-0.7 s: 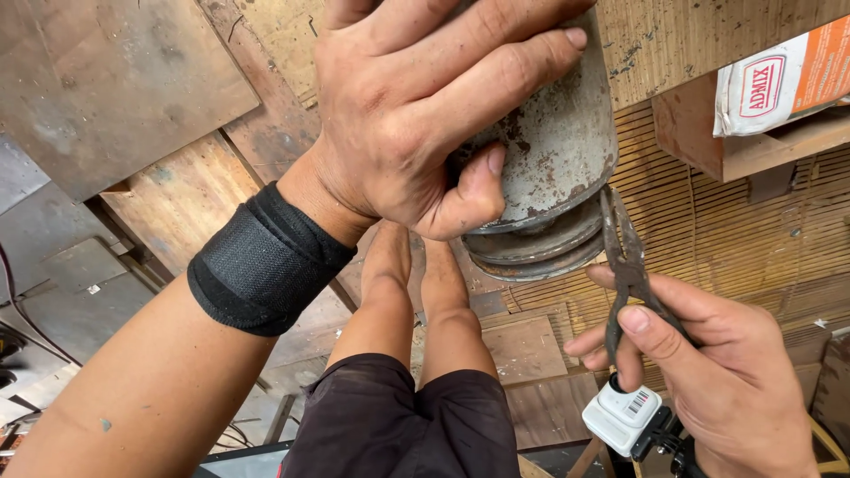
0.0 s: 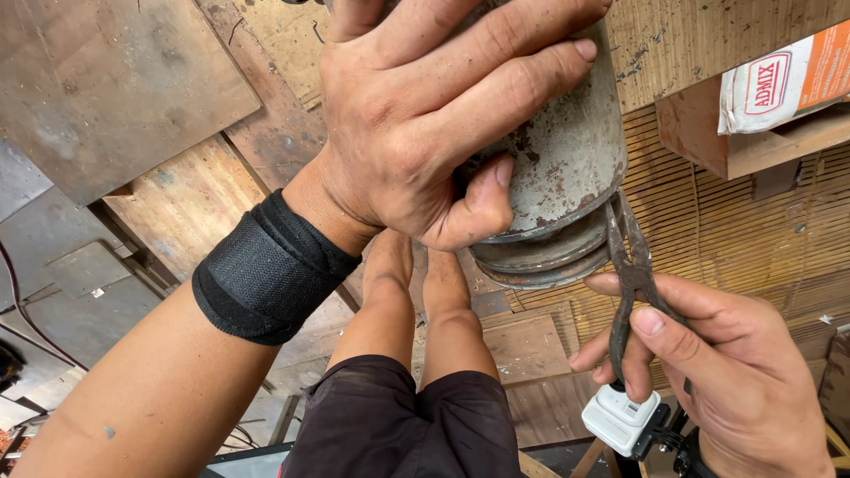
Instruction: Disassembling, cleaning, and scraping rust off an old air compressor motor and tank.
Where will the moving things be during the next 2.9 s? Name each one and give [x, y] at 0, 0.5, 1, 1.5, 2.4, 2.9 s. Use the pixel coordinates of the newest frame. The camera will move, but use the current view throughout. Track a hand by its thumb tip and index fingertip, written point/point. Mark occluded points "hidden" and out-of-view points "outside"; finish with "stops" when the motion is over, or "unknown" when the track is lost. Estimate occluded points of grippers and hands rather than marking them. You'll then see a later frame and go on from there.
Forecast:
right hand: [648, 313]/[600, 280] [652, 307]/[615, 278] [677, 310]/[597, 307] [663, 318]/[585, 308] [669, 303]/[599, 300] [639, 311]/[600, 304]

